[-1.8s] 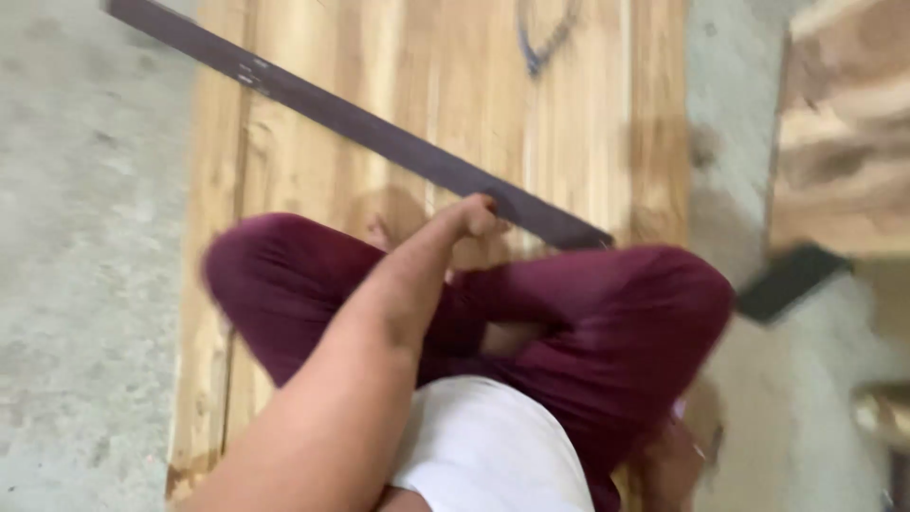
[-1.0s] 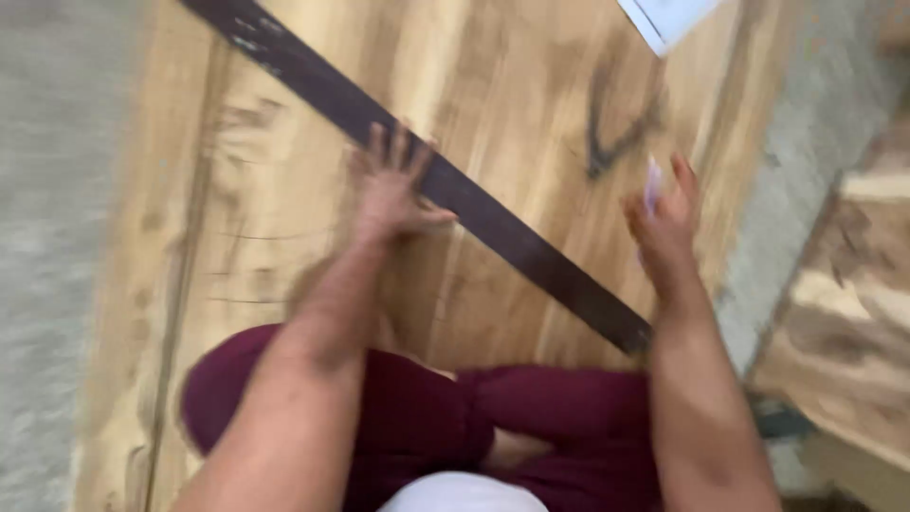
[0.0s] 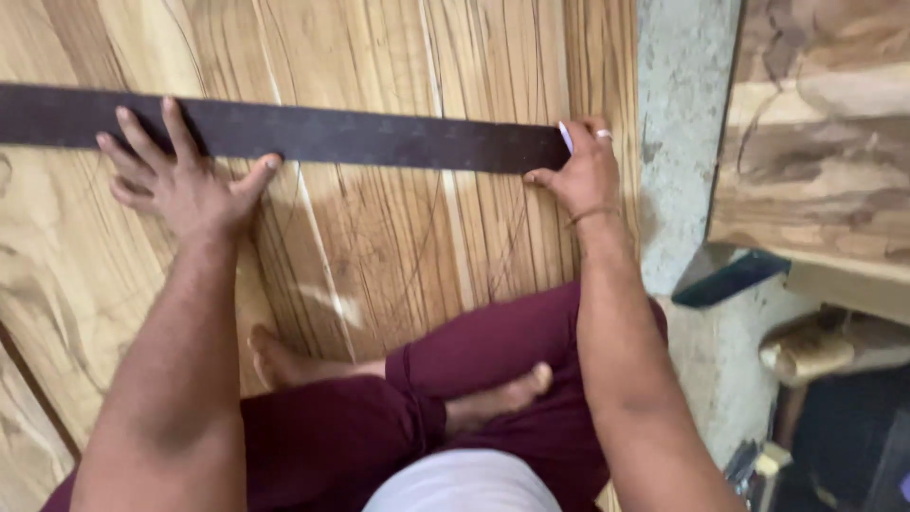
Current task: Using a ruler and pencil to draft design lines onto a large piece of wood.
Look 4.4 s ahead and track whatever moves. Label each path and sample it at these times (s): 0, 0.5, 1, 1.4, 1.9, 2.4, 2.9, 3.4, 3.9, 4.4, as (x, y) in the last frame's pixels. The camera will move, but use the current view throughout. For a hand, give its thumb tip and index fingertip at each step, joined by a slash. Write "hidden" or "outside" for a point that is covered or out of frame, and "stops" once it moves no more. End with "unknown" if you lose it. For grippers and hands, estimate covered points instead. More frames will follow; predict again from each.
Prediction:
long dark brown ruler: (227, 128) (233, 141) (230, 146) (226, 149) (190, 147) (208, 148) (239, 159) (230, 154) (229, 152) (215, 148)
lavender pen: (566, 138) (572, 145) (572, 131) (563, 144) (549, 124) (569, 107) hidden hidden hidden hidden
left hand: (280, 173)/(168, 101) (272, 174)/(175, 110) (287, 185)/(192, 114) (273, 193)/(175, 116) (258, 179)/(140, 108) (245, 174)/(134, 119) (249, 205)/(155, 135) (246, 199)/(144, 130) (248, 195)/(153, 132) (243, 190)/(147, 121)
right hand: (526, 184)/(561, 129) (531, 193)/(578, 141) (533, 182)/(578, 129) (524, 191)/(565, 138) (521, 179)/(560, 117) (536, 161)/(566, 119) (550, 150)/(559, 160) (542, 147)/(542, 132) (540, 151)/(535, 129) (535, 157)/(550, 136)

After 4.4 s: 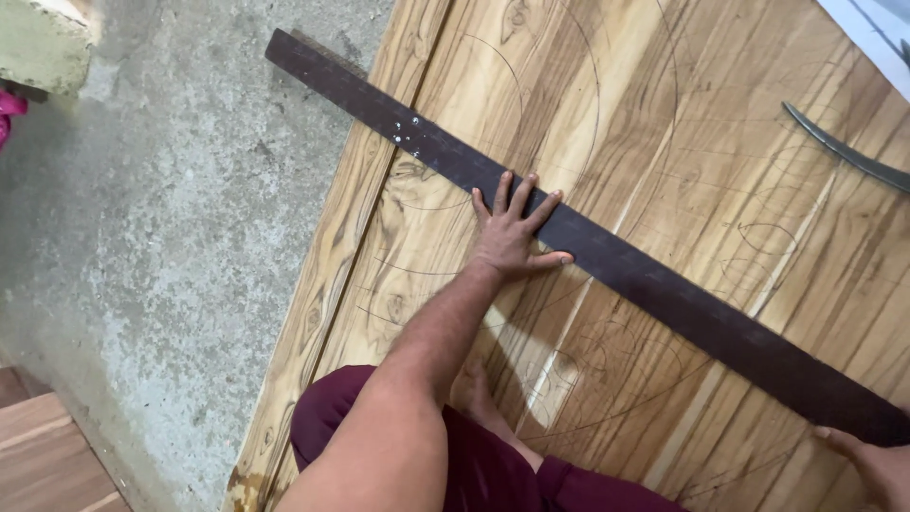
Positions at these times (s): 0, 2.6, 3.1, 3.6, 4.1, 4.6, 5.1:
long dark brown ruler: (557, 225) (674, 384) (676, 391) (555, 308) (612, 250) (602, 262) (615, 262)
lavender pen: hidden hidden hidden hidden outside outside (881, 487)
right hand: (819, 427)/(855, 423) (755, 393)/(781, 380) (747, 397)/(777, 372) (732, 403)/(720, 402) outside (895, 492)/outside (858, 480)/outside

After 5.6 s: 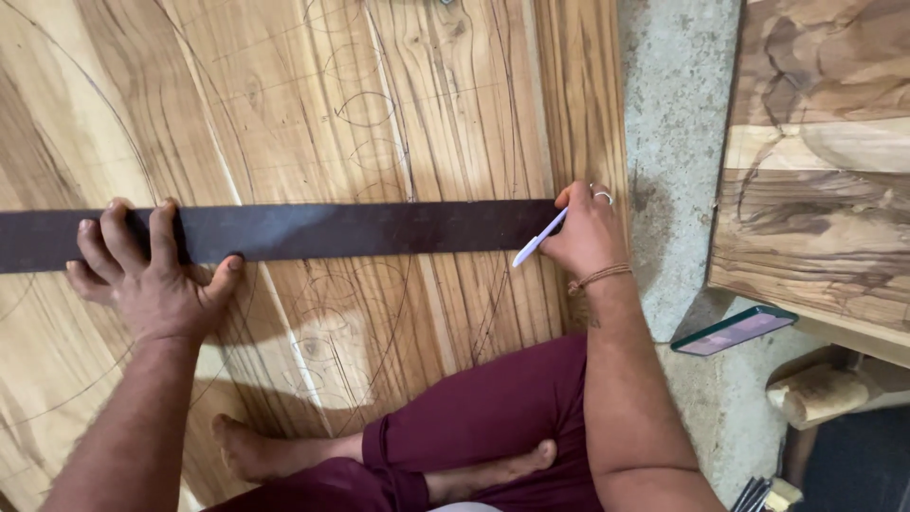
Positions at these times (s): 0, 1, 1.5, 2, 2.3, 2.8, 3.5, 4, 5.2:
long dark brown ruler: (220, 233) (227, 198) (248, 189) (247, 191) (246, 199) (249, 199) (239, 234) (237, 230) (245, 223)
lavender pen: (542, 236) (583, 191) (594, 160) (590, 162) (588, 171) (592, 180) (576, 235) (602, 197) (557, 179)
left hand: (238, 262)/(174, 219) (236, 247)/(148, 186) (250, 253)/(155, 200) (252, 254)/(158, 201) (252, 257)/(162, 204) (253, 253)/(166, 197) (274, 261)/(209, 203) (273, 259)/(208, 202) (272, 254)/(209, 194)
right hand: (537, 238)/(567, 203) (572, 200)/(600, 172) (581, 161)/(582, 167) (575, 158)/(586, 148) (577, 171)/(599, 150) (580, 183)/(603, 156) (564, 244)/(601, 206) (557, 186)/(554, 174) (528, 184)/(528, 175)

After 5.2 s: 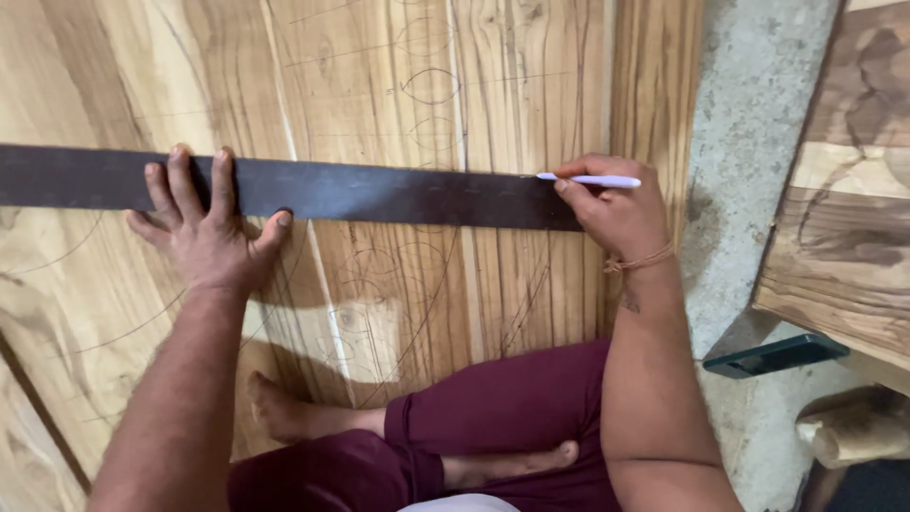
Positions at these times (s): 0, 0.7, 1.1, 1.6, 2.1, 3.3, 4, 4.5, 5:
lavender pen: (590, 179) (633, 169) (628, 172) (623, 175) (620, 179) (614, 173) (528, 177) (598, 184) (544, 181)
right hand: (559, 181)/(560, 171) (596, 163)/(605, 162) (608, 169)/(609, 162) (614, 176)/(609, 164) (610, 180)/(608, 170) (603, 173)/(601, 165) (518, 178)/(517, 174) (581, 186)/(582, 178) (534, 184)/(533, 177)

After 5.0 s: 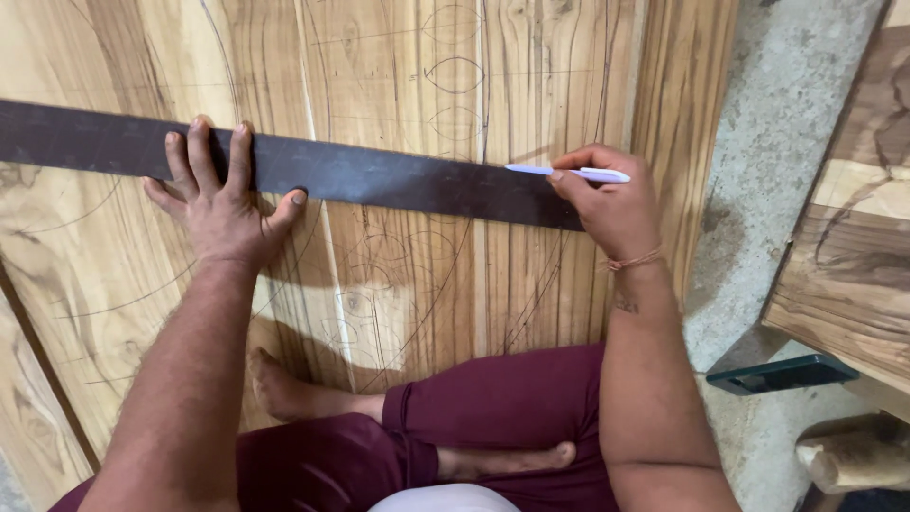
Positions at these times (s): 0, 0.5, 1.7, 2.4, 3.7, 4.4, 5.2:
lavender pen: (569, 172) (623, 179) (616, 165) (730, 195) (663, 174) (643, 170) (696, 165)
right hand: (558, 175)/(558, 168) (612, 179)/(613, 172) (593, 172)/(593, 163) (761, 170)/(715, 189) (654, 152)/(646, 171) (635, 153)/(635, 165) (679, 128)/(690, 150)

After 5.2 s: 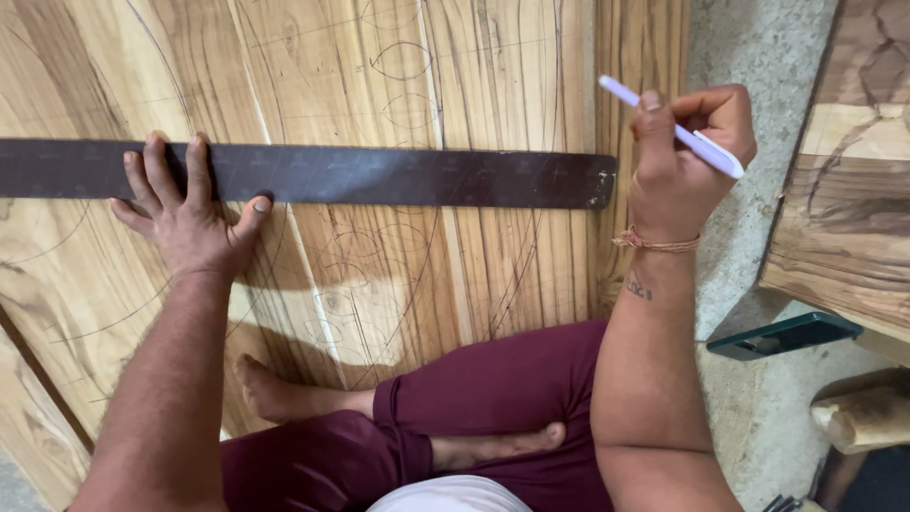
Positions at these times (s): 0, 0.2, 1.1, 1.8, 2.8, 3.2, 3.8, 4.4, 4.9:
long dark brown ruler: (242, 172) (241, 171) (240, 172) (161, 117) (238, 119) (265, 118) (256, 147) (265, 159) (263, 157)
lavender pen: (671, 127) (681, 114) (699, 118) (641, 34) (645, 121) (648, 115) (647, 127) (647, 147) (638, 142)
left hand: (276, 201)/(206, 140) (275, 201)/(206, 140) (271, 190)/(204, 139) (229, 144)/(128, 67) (285, 155)/(198, 91) (284, 155)/(196, 95) (293, 178)/(206, 117) (291, 199)/(217, 152) (288, 196)/(219, 152)
right hand: (649, 88)/(664, 110) (670, 84)/(662, 91) (703, 88)/(678, 92) outside/(614, 0) (601, 155)/(622, 112) (616, 123)/(636, 92) unknown

